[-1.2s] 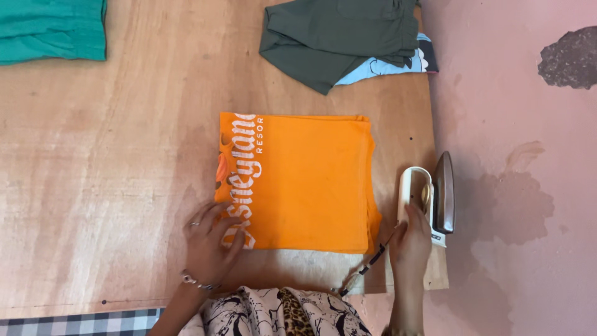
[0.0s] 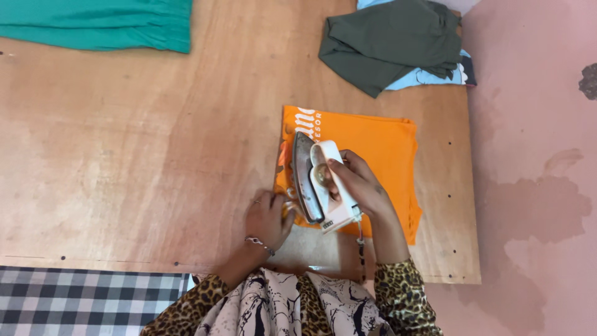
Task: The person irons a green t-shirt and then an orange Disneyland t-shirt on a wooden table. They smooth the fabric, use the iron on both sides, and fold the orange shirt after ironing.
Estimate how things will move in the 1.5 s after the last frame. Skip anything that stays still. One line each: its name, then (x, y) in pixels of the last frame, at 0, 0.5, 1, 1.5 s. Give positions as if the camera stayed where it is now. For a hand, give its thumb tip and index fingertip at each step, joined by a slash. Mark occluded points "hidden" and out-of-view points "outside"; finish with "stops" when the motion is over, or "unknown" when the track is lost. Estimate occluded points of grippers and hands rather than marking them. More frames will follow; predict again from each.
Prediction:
white clothes iron: (319, 182) (309, 186) (299, 143) (292, 196)
left hand: (287, 213)/(285, 200) (268, 231)/(277, 220) (270, 232)/(274, 230) (271, 230)/(273, 229)
right hand: (333, 162)/(330, 165) (311, 165)/(308, 172) (308, 114)/(306, 126) (297, 178)/(298, 181)

